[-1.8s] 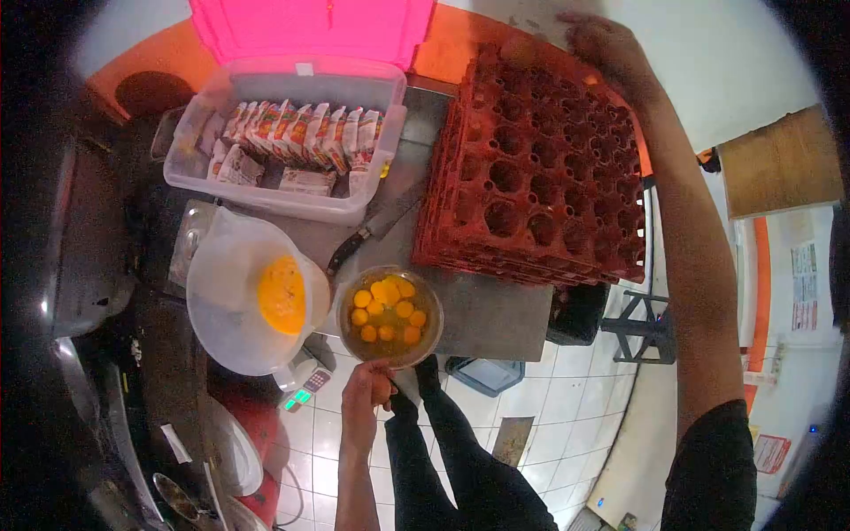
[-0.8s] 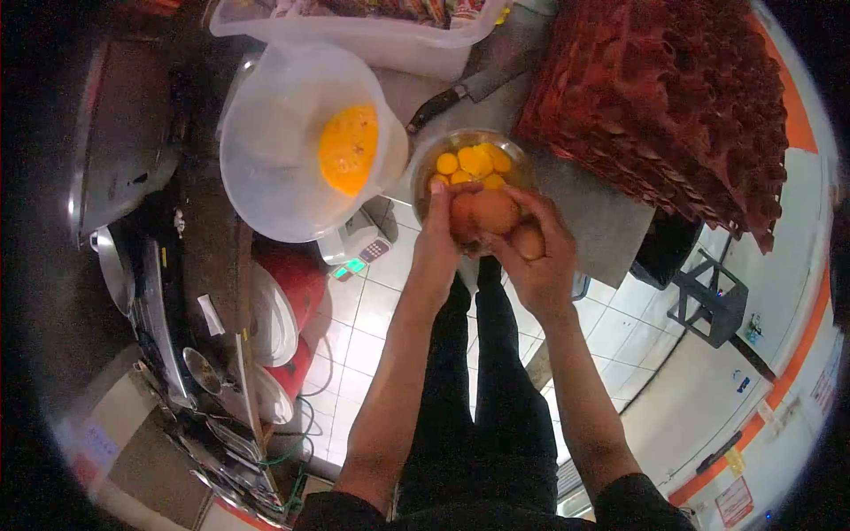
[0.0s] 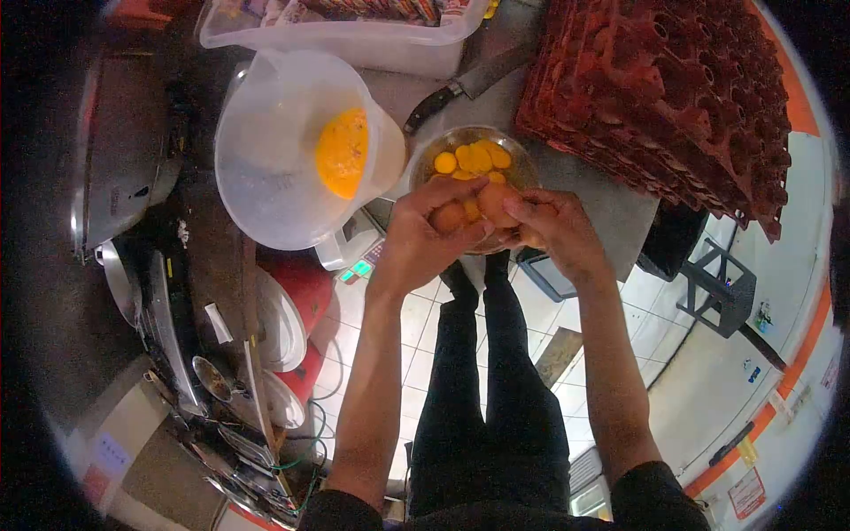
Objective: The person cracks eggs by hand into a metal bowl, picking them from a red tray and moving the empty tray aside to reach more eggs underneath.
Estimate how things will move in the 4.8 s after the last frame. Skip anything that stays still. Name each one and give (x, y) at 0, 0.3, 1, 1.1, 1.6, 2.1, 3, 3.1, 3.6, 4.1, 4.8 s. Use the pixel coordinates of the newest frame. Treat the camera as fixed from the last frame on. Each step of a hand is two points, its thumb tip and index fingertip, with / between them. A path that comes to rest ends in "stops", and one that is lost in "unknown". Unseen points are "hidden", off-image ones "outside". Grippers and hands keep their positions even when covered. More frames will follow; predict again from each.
brown egg: (449, 216) (445, 210) (454, 216) (453, 216) (467, 218) (466, 219) (464, 220) (465, 220) (466, 223) (466, 191) (493, 193)
brown egg: (535, 223) (538, 208) (510, 219) (512, 217) (540, 222) (523, 222) (485, 222) (502, 216) (506, 211) (525, 208) (528, 218)
brown egg: (499, 204) (487, 204) (483, 196) (484, 195) (504, 201) hidden hidden hidden hidden hidden hidden
left hand: (486, 225)/(477, 180) (485, 218)/(468, 182) (478, 208)/(472, 178) (474, 203)/(470, 176) (504, 210)/(491, 178) (555, 255)/(548, 232) (425, 184)/(479, 180) (425, 185)/(478, 181) (487, 214)/(483, 189) (457, 180)/(472, 157) (489, 190)/(490, 161)
right hand: (509, 200)/(499, 200) (496, 210)/(502, 186) (490, 216)/(497, 180) (495, 211)/(497, 177) (511, 226)/(525, 169) (681, 265)/(684, 251) (484, 235)/(501, 193) (484, 234)/(499, 192) (520, 200)/(520, 184) (522, 211)/(524, 184) (510, 199)/(501, 188)

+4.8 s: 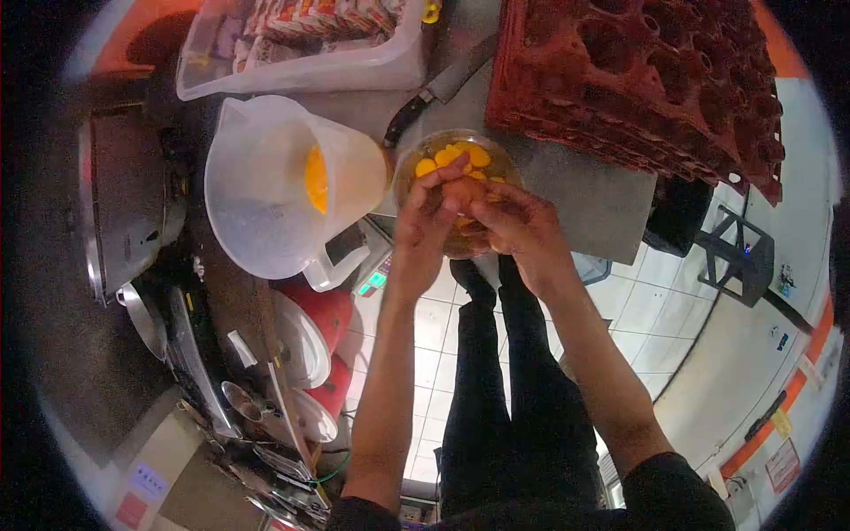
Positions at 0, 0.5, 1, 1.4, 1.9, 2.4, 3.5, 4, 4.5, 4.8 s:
red plastic egg tray: (651, 60) (651, 60) (651, 60) (651, 60) (651, 60) hidden (479, 258) hidden hidden hidden
brown egg: (462, 196) (474, 196) (466, 186) (487, 207) hidden hidden hidden hidden hidden hidden
brown egg: (503, 216) (504, 211) (513, 220) (519, 227) hidden hidden hidden hidden hidden hidden
left hand: (455, 195)/(455, 166) (465, 215)/(458, 177) (447, 212)/(460, 178) (479, 217)/(471, 184) (496, 9)/(467, 8) unknown
right hand: (479, 200)/(474, 190) (478, 214)/(485, 177) (490, 205)/(481, 164) (496, 233)/(499, 181) (754, 208)/(755, 183) unknown

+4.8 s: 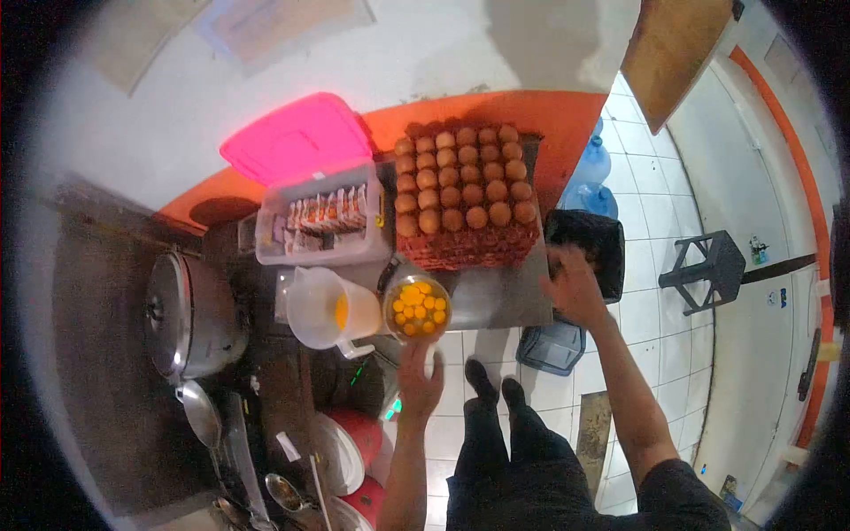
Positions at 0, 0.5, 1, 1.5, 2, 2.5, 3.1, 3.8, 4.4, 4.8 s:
brown egg: hidden hidden hidden (417, 306) (421, 302) (426, 302) (429, 311) (427, 306) (435, 299) (430, 298)
brown egg: (499, 212) (495, 209) (427, 316) (397, 307) (392, 302) (387, 310) (401, 318) (401, 316) (390, 311) (438, 309)
brown egg: (525, 211) (518, 205) (466, 309) (395, 295) (398, 291) (400, 295) (410, 301) (408, 299) (405, 298) (460, 299)
left hand: (442, 356)/(437, 338) (498, 223)/(499, 201) (429, 313)/(430, 302) (380, 299)/(405, 293) (391, 299)/(398, 294) (407, 309)/(401, 293) (415, 314)/(409, 300) (412, 311)/(406, 296) (403, 309)/(399, 291) (458, 305)/(451, 297)
right hand: (545, 278)/(547, 252) (528, 219)/(527, 190) (478, 308)/(478, 303) (405, 308)/(408, 287) (404, 304)/(411, 286) (410, 297)/(413, 296) (418, 316)/(417, 297) (417, 311)/(413, 293) (422, 305)/(418, 285) (468, 311)/(468, 291)

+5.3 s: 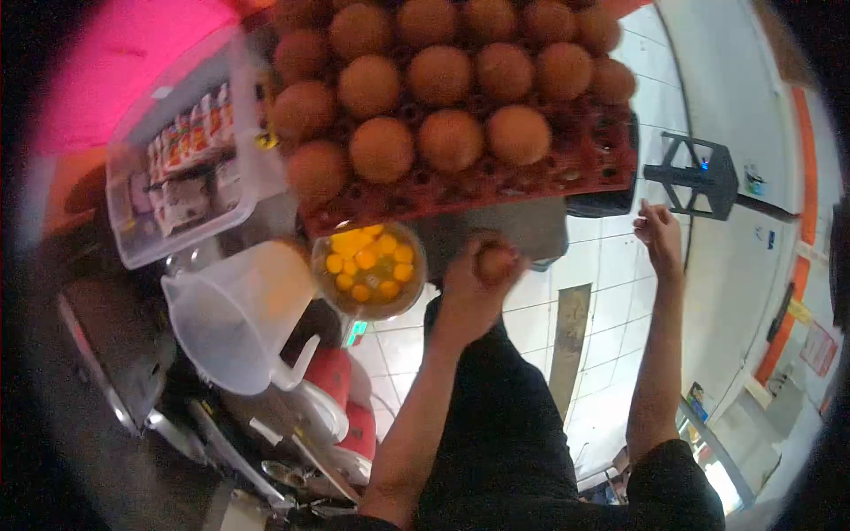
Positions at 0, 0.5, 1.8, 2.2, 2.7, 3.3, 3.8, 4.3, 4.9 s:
brown egg: (379, 275) (364, 284) (392, 282) (392, 282) (410, 284) hidden hidden hidden (461, 322)
brown egg: (495, 264) (347, 293) (360, 280) (362, 274) (375, 291) hidden hidden hidden hidden
brown egg: (518, 135) (518, 135) (518, 135) (518, 135) (518, 135) (518, 135) (527, 126) (571, 151) (420, 303)
brown egg: (450, 139) (450, 139) (450, 139) (450, 139) (450, 139) (450, 139) (452, 140) (390, 243) (351, 313)
left hand: (523, 262)/(504, 244) (296, 282)/(347, 257) (360, 292)/(342, 267) (359, 288)/(347, 264) (368, 297)/(354, 277) (445, 235)/(431, 149) (449, 180)/(448, 116) (446, 179)/(457, 117) (339, 308)/(332, 278)
right hand: (644, 202)/(642, 207) (371, 303)/(358, 266) (366, 286)/(366, 263) (377, 284)/(366, 260) (394, 296)/(382, 254) (656, 195)/(662, 163) (539, 166)/(549, 95) (569, 176)/(580, 127) (421, 334)/(422, 274)

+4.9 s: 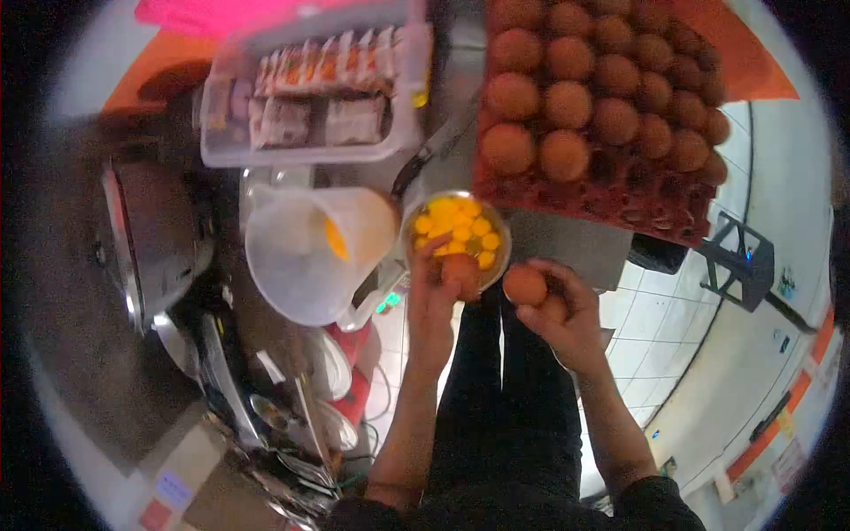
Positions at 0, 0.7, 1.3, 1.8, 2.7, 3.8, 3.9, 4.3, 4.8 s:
brown egg: (552, 309) (489, 272) (496, 254) (483, 260) (482, 259) hidden hidden (465, 253) (456, 249)
brown egg: (525, 284) (458, 251) (460, 241) (454, 248) (454, 245) hidden hidden hidden hidden
brown egg: (460, 275) (440, 256) (425, 258) (430, 265) (431, 266) (465, 265) (465, 260) (449, 256) (442, 252)
left hand: (460, 266)/(451, 239) (403, 238)/(449, 225) (453, 264)/(442, 229) (451, 260)/(441, 234) (447, 258)/(442, 235) (441, 243)/(469, 238) (427, 239)/(463, 234) (422, 229)/(464, 218) (412, 231)/(453, 222)
right hand: (519, 310)/(531, 262) (458, 269)/(459, 233) (465, 256)/(465, 227) (458, 267)/(461, 234) (463, 260)/(462, 231) (674, 272)/(676, 262) (648, 273)/(644, 261) (473, 274)/(480, 238) (456, 264)/(459, 228)

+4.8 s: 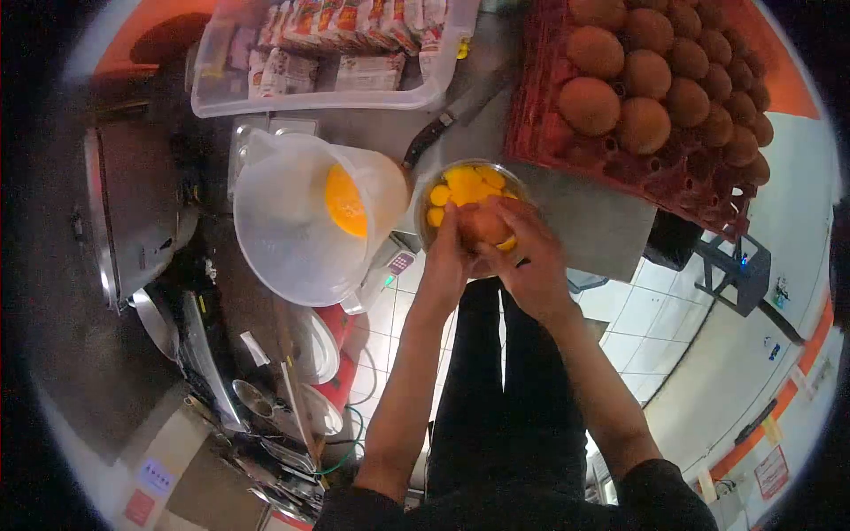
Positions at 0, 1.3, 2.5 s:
brown egg: (491, 223) (479, 211) hidden
brown egg: (467, 227) hidden (438, 362)
left hand: (438, 199)/(481, 194) (463, 227)/(463, 204) (465, 358)/(460, 341)
right hand: (489, 240)/(497, 199) (503, 228)/(488, 191) (611, 267)/(624, 237)

